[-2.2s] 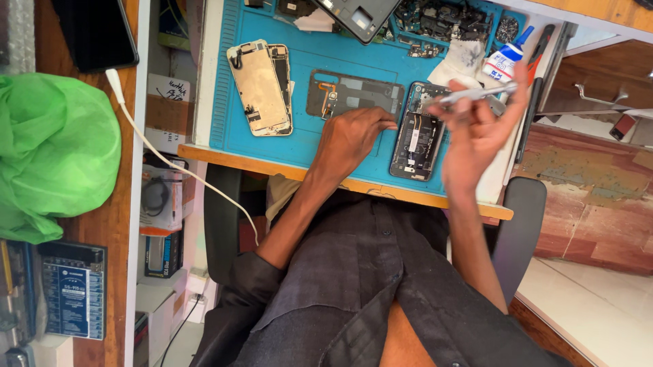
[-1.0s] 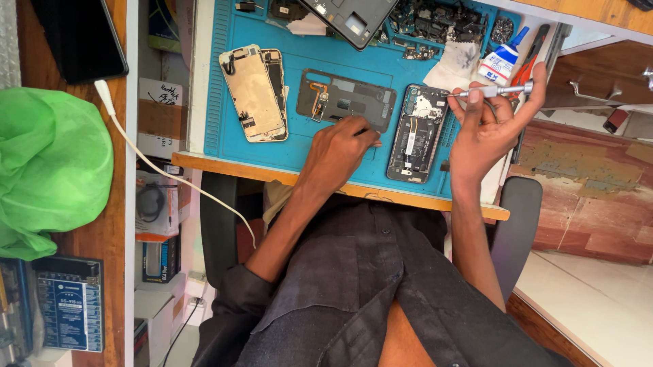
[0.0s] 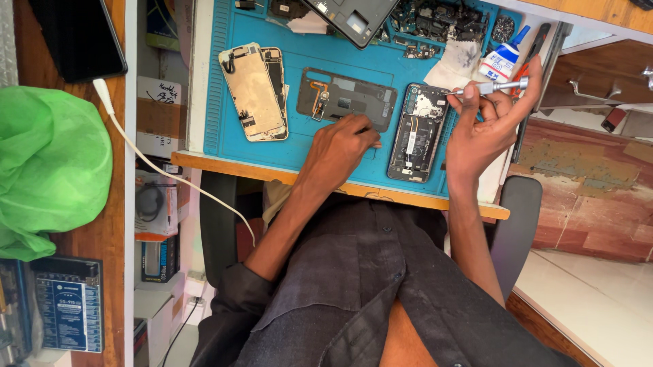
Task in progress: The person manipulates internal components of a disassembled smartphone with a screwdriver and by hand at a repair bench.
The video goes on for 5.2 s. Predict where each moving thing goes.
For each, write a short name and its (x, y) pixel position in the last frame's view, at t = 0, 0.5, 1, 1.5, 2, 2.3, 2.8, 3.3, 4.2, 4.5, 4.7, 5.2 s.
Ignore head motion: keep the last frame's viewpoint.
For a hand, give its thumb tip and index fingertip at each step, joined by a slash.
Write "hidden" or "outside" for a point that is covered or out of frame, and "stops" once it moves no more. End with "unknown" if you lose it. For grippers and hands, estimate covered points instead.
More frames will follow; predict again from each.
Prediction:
silver precision screwdriver: (490, 88) (489, 87) (472, 89) (467, 87) (469, 88) (474, 96) (398, 116) (399, 115) (463, 83) (469, 83) stops
left hand: (371, 143)/(374, 140) (367, 141)/(373, 139) (371, 136)/(373, 133) (365, 120)/(364, 115) (371, 124)/(366, 119) (370, 121)/(364, 116) (365, 114)/(359, 107) (367, 113)/(360, 109) (367, 116)/(360, 111) stops
right hand: (471, 91)/(532, 70) (469, 88)/(530, 72) (466, 96)/(494, 68) (461, 92)/(491, 66) (462, 89)/(485, 64) (460, 99)/(510, 72) (390, 128)/(411, 85) (392, 124)/(416, 80) (455, 86)/(496, 60) (458, 89)/(508, 63) stops

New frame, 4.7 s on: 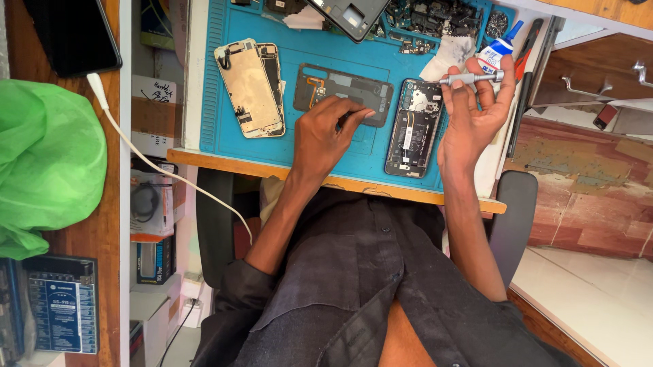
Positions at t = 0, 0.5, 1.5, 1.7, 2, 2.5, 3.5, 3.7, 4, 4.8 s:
silver precision screwdriver: (467, 79) (468, 79) (437, 81) (439, 77) (443, 78) (441, 75) (413, 97) stops
right hand: (457, 86)/(508, 57) (453, 86)/(509, 61) (439, 86)/(448, 59) (437, 87)/(451, 58) (443, 87)/(459, 59) (442, 84)/(459, 48) (400, 106)/(451, 65) (396, 109)/(442, 67) (403, 105)/(451, 68) (401, 108)/(450, 70)

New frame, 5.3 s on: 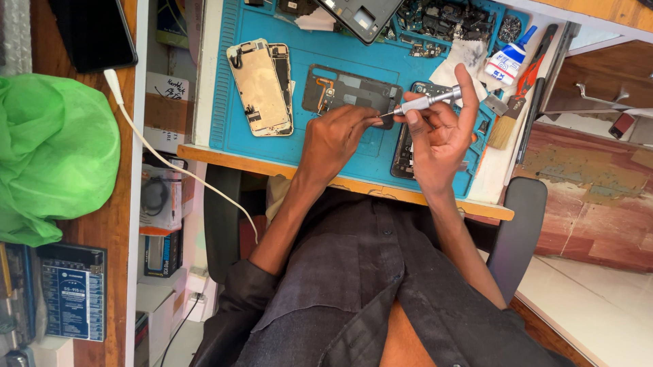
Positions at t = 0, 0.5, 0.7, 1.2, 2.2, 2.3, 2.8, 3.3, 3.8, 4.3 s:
silver precision screwdriver: (422, 102) (422, 103) (438, 98) (454, 78) (435, 78) (433, 79) (435, 77) (442, 91) (421, 108) (418, 109)
right hand: (410, 111)/(461, 75) (410, 112)/(462, 76) (426, 103)/(483, 71) (440, 82)/(491, 54) (430, 88)/(448, 57) (434, 85)/(444, 57) (429, 84)/(445, 50) (423, 98)/(473, 68) (408, 118)/(464, 86) (405, 118)/(460, 84)

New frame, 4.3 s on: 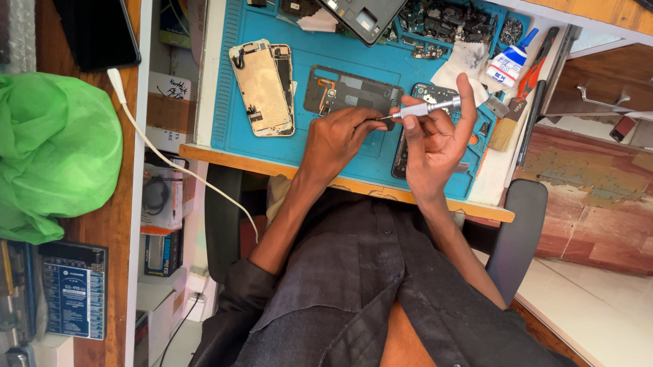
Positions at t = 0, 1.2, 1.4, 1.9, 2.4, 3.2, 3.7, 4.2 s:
silver precision screwdriver: (421, 109) (478, 93) (478, 93) (462, 92) (457, 87) (453, 88) stops
right hand: (408, 119)/(463, 85) (464, 98)/(522, 74) (463, 97)/(520, 78) (448, 97)/(488, 71) (456, 96)/(474, 63) (458, 91)/(467, 61) (448, 89)/(468, 62) (453, 92)/(465, 62)

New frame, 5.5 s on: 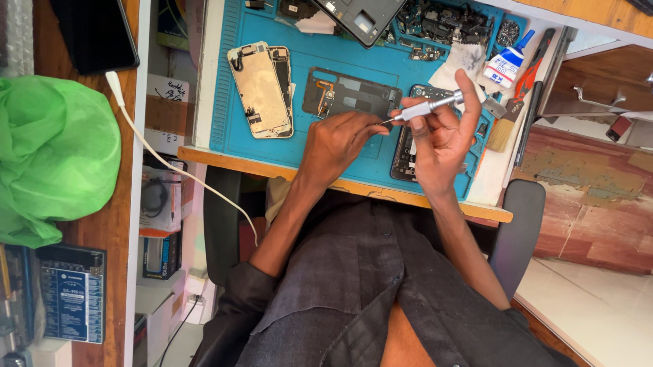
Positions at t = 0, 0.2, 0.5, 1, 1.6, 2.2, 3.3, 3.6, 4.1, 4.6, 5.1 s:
silver precision screwdriver: (423, 108) (435, 107) (492, 101) (494, 108) (492, 108) (493, 109) (470, 115) (472, 114) (466, 113) (473, 110) (468, 113)
left hand: (383, 132)/(376, 122) (383, 132)/(376, 123) (384, 132)/(376, 124) (387, 131)/(377, 125) (387, 131)/(377, 125) (386, 129)/(377, 123) (389, 131)/(377, 126) (395, 139)/(387, 127) (409, 142)/(400, 134) (410, 144)/(401, 136) (422, 141)/(410, 133)
right hand: (414, 117)/(462, 79) (429, 114)/(478, 79) (479, 103)/(526, 78) (483, 109)/(530, 86) (477, 110)/(528, 86) (477, 111)/(531, 86) (458, 117)/(486, 96) (465, 119)/(489, 93) (467, 119)/(479, 92) (465, 114)/(487, 89) (467, 119)/(484, 89)

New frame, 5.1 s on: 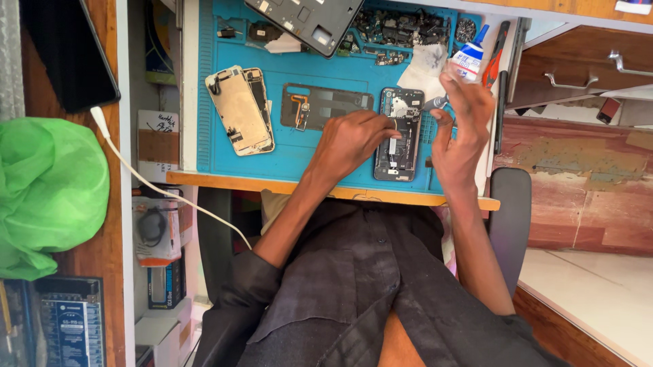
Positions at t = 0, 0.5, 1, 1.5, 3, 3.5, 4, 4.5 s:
silver precision screwdriver: (436, 103) (437, 98) (460, 93) (434, 98) (430, 94) (423, 94) (480, 82) (494, 87)
left hand: (398, 136)/(386, 129) (402, 149)/(393, 144) (398, 127)/(391, 121) (388, 111)/(384, 103) (380, 111)/(385, 101) (383, 112)/(383, 102) (395, 121)/(389, 110) (417, 132)/(410, 125)
right hand: (437, 109)/(444, 78) (444, 106)/(451, 71) (450, 98)/(504, 68) (423, 106)/(475, 76) (424, 103)/(468, 65) (422, 101)/(452, 62) (476, 86)/(507, 58) (494, 90)/(523, 65)

